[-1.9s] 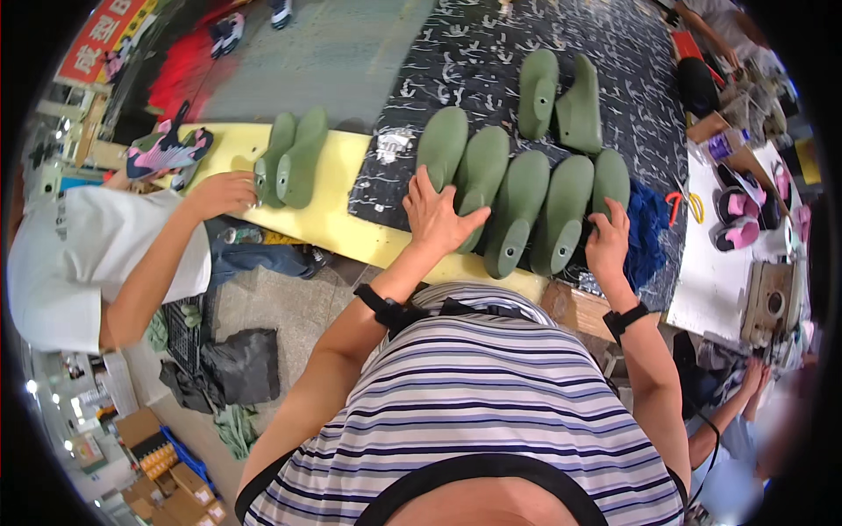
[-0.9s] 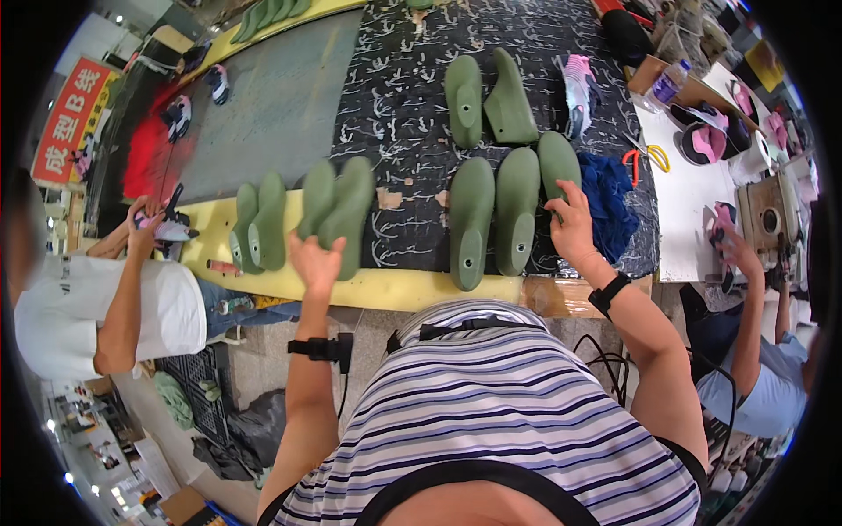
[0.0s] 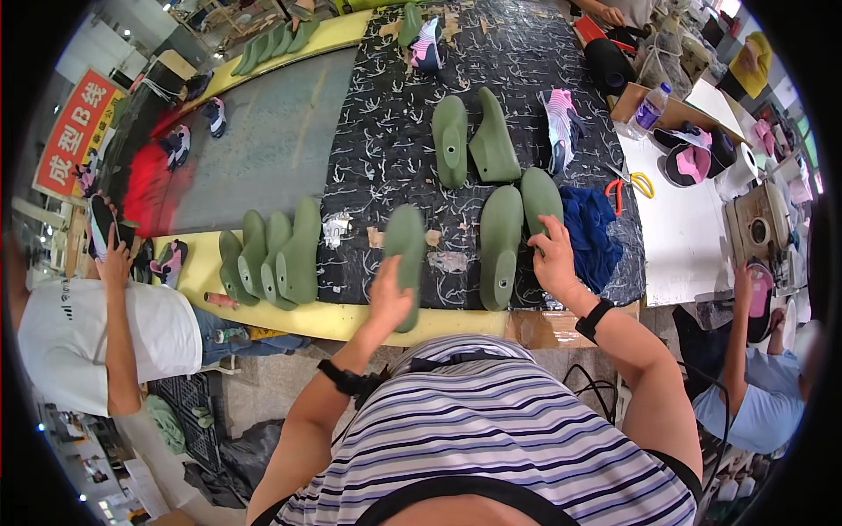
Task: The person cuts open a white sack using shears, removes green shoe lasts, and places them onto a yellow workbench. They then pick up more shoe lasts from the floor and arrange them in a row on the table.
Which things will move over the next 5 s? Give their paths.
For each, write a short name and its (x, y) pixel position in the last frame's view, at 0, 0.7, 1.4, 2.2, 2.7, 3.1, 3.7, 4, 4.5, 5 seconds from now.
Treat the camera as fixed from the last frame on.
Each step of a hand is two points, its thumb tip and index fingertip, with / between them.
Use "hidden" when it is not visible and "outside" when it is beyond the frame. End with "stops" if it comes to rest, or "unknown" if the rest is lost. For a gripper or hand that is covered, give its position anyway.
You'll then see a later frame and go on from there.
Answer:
green shoe last: (404, 260) (331, 264) stops
green shoe last: (500, 246) (500, 246) (500, 246) (500, 246) (500, 246) (500, 246) (500, 246) (457, 251) (433, 241) (404, 238)
green shoe last: (542, 208) (542, 208) (542, 208) (542, 208) (542, 208) (542, 208) (536, 220) (491, 243) (472, 270) (513, 186)
green shoe last: (450, 141) (450, 141) (450, 141) (384, 180) (378, 218) (381, 209) (384, 246) (378, 254) stops
green shoe last: (493, 139) (493, 139) (479, 153) (506, 185) (500, 178) hidden hidden hidden (437, 29) (437, 29)
left hand: (404, 287)/(395, 255) (407, 242)/(392, 217) (430, 242)/(405, 218) (418, 172)/(400, 162) (399, 247)/(398, 241) (400, 249)/(400, 243) (393, 265)/(394, 255) (430, 287)/(417, 266) (442, 288)/(428, 254) (407, 287)/(394, 257)
right hand: (543, 252)/(536, 244) (534, 212)/(538, 202) (451, 122)/(465, 116) (536, 165)/(534, 163) (545, 180)/(529, 186) (455, 74)/(443, 76) (541, 262)/(561, 245) (492, 284)/(515, 265) (461, 221)/(478, 208) (568, 185)/(563, 190)

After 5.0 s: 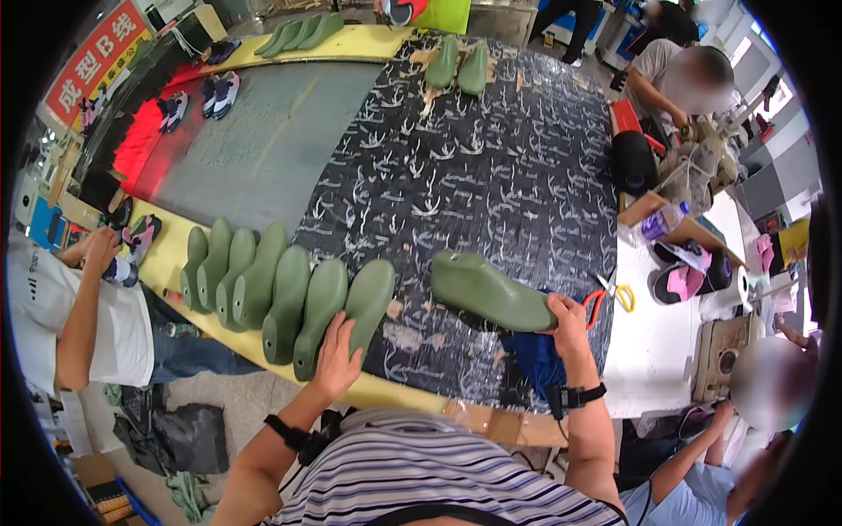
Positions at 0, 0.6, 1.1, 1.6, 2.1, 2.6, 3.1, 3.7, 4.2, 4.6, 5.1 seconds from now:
green shoe last: (489, 293) (505, 90) stops
green shoe last: hidden hidden hidden hidden (427, 445) (427, 445) (427, 445) (424, 440) (416, 444) (404, 495) (399, 505)
green shoe last: hidden hidden hidden (401, 473) (401, 473) (401, 473) (400, 469) (390, 473) (396, 490) outside outside
left hand: (358, 351)/(351, 321) (359, 355)/(353, 326) (347, 333)/(344, 304) (357, 314)/(356, 283) (394, 472)/(417, 471) (402, 469)/(413, 467) (404, 457)/(410, 461) (402, 446)/(412, 438) (406, 449)/(408, 440) (387, 497)/(393, 489) (381, 513)/(382, 501)
right hand: (550, 294)/(543, 294) (440, 253)/(434, 246) (479, 488)/(472, 492) (333, 508)/(331, 504) outside (377, 488)/(383, 490) (378, 466)/(388, 476) (370, 473)/(378, 474) (392, 496)/(387, 485) outside outside

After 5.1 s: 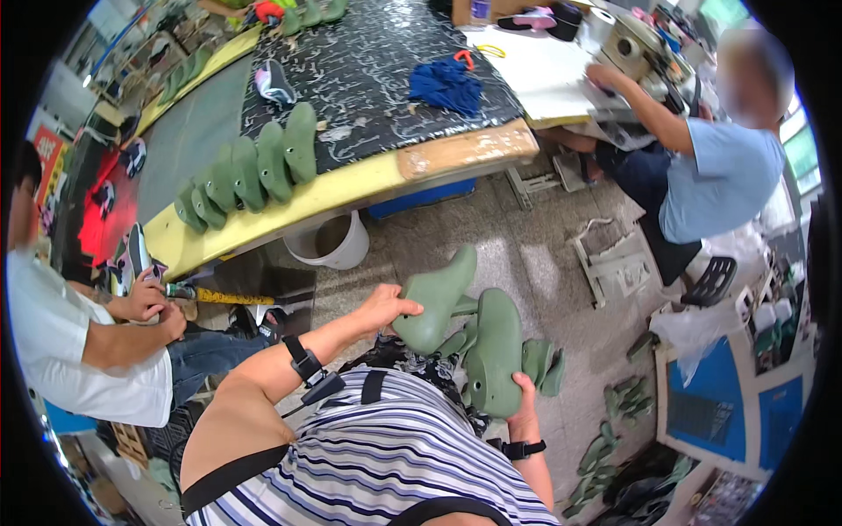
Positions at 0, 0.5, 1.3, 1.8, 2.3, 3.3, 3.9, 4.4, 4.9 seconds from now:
green shoe last: (435, 300) (337, 140) (329, 124) stops
green shoe last: (495, 352) (377, 139) (363, 105) stops
green shoe last: (433, 328) (433, 328) (433, 328) (433, 328) (433, 328) (434, 326) (384, 262) (379, 184) (413, 139)
green shoe last: (452, 347) (452, 347) (452, 347) (452, 350) (435, 369) (456, 364) (464, 293) (440, 145) (436, 111)
left hand: (418, 308)/(414, 304) (317, 154)/(311, 150) (424, 347)/(425, 343) (469, 336)/(456, 328) (446, 366)/(440, 357) (441, 325)/(437, 323) (385, 261)/(398, 247) (389, 162)/(378, 160) (407, 110)/(403, 110)
right hand: (516, 374)/(495, 365) (408, 150)/(378, 164) (474, 439)/(469, 438) (450, 369)/(438, 370) (445, 371)/(441, 363) (468, 367)/(454, 367) (495, 318)/(469, 317) (471, 145)/(442, 156) (461, 113)/(469, 117)

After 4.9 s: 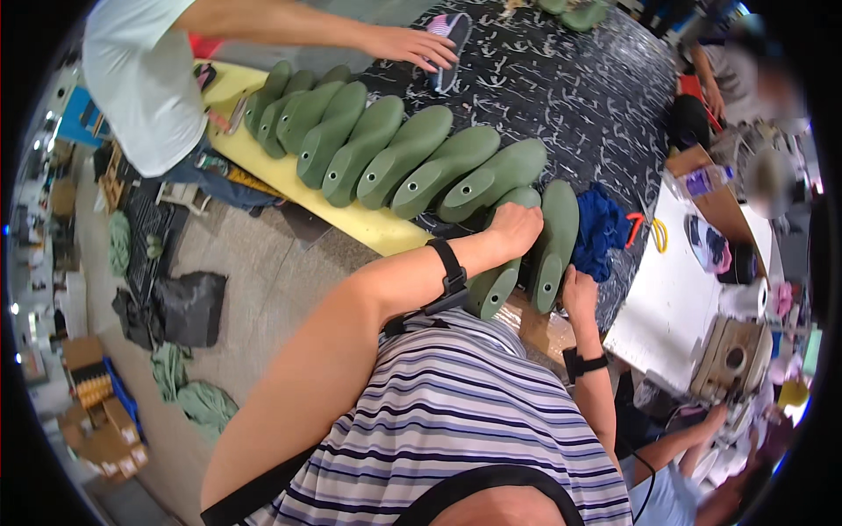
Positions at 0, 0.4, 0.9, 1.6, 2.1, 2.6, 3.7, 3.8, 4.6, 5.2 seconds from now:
green shoe last: (312, 110) (312, 110) (317, 99) (297, 101) (287, 100) stops
green shoe last: (331, 133) (331, 133) (331, 133) (331, 133) (333, 116) (303, 117) stops
green shoe last: (404, 155) (404, 155) (404, 155) (404, 155) (404, 155) (404, 155) (371, 125) (371, 125) (364, 133) (364, 133)
green shoe last: (363, 149) (363, 149) (363, 149) (363, 149) (364, 129) (336, 117) stops
green shoe last: (445, 171) (445, 171) (445, 171) (445, 171) (445, 171) (445, 171) (416, 133) stops
green shoe last: (493, 180) (493, 180) (493, 180) (493, 180) (493, 180) (493, 180) (492, 178) (490, 178) (485, 198) (559, 120)
green shoe last: (503, 256) (509, 234) stops
left hand: (527, 226)/(526, 221) (439, 181)/(439, 172) (317, 116)/(296, 109) (306, 120)/(280, 112) (348, 158)/(323, 152) (397, 158)/(371, 133) (395, 168)/(383, 134) (400, 167)/(389, 133) (411, 147)/(412, 127) (406, 152)/(408, 130)
right hand: (568, 270)/(571, 275) (559, 243)/(558, 227) (546, 248)/(547, 235) stops

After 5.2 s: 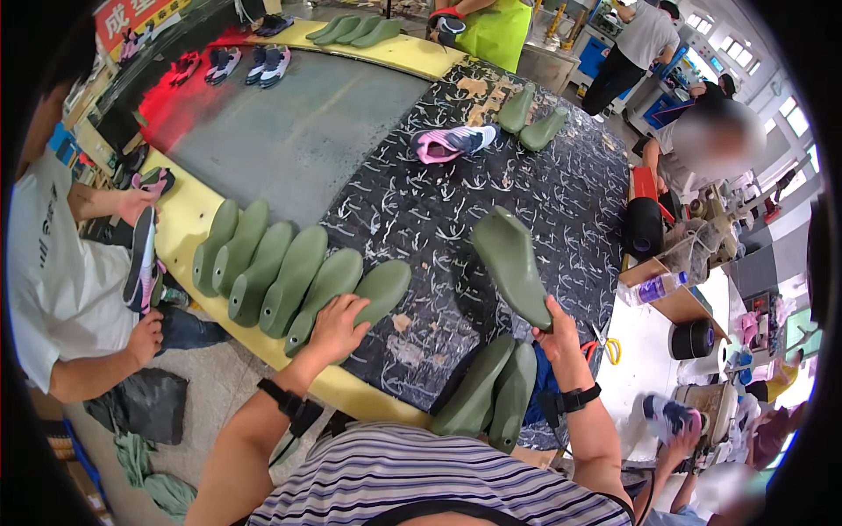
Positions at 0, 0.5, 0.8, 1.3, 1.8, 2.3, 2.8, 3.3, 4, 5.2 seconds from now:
green shoe last: (376, 293) (372, 301) (380, 300) (371, 320) stops
green shoe last: (513, 267) (563, 144) (563, 144) (563, 144) (563, 144) (563, 144) (563, 144) (563, 144) (563, 144) hidden
green shoe last: (474, 388) (474, 388) (474, 388) (463, 377) (444, 340) (417, 329) (420, 326) (426, 324) (414, 341) (414, 347)
green shoe last: (513, 394) (513, 394) (513, 394) (503, 398) (474, 408) (529, 337) (543, 263) (586, 159) stops
left hand: (365, 325)/(366, 302) (351, 330)/(352, 308) (397, 345)/(399, 319) (441, 393)/(461, 364) (417, 360)/(420, 332) (399, 361)/(404, 330) (401, 372)/(405, 340) (403, 369)/(410, 339) (389, 355)/(401, 327) (408, 329)/(417, 301)
right hand: (547, 294)/(537, 300) (532, 211)/(523, 217) (535, 349)/(538, 347) (494, 359)/(510, 340) (505, 357)/(511, 357) (548, 372)/(557, 362) (539, 291)/(532, 283) (523, 326)/(515, 323) (482, 452)/(479, 444) (391, 513)/(391, 509)

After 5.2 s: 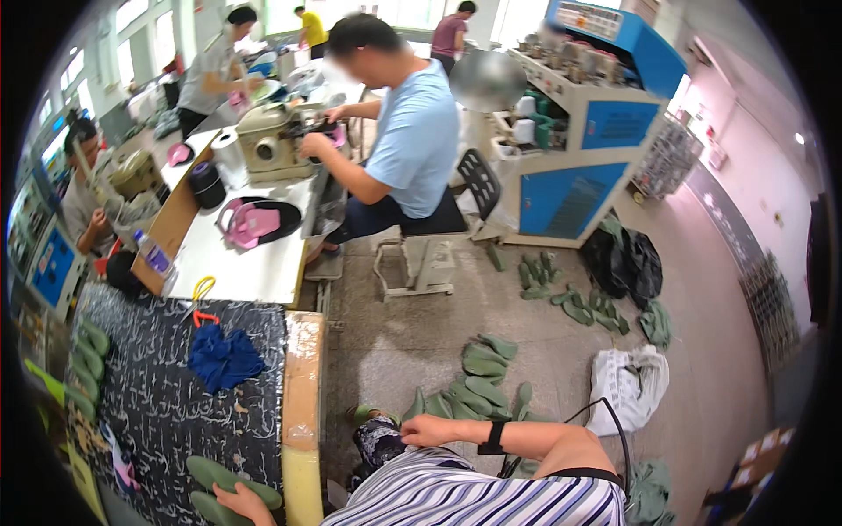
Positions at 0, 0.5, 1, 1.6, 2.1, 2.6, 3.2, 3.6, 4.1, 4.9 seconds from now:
green shoe last: (233, 483) (236, 489) (243, 491) (246, 495) (249, 499) hidden hidden hidden hidden hidden
green shoe last: hidden hidden hidden hidden hidden hidden (508, 485) (508, 485) (489, 489) (517, 471)
left hand: (233, 487)/(211, 484) (218, 476)/(202, 476) (221, 481)/(198, 477) (362, 386)/(343, 377) (355, 447)/(339, 431) (447, 412)/(438, 400) (416, 483)/(409, 480) (497, 496)/(492, 497) (487, 494)/(483, 498) (510, 485)/(499, 483)
right hand: (403, 442)/(406, 440) (471, 467)/(473, 467) outside (523, 482)/(523, 484) (582, 457)/(579, 460) outside (588, 512)/(584, 514) (559, 487)/(557, 487) (534, 475)/(535, 462) (553, 477)/(545, 477)

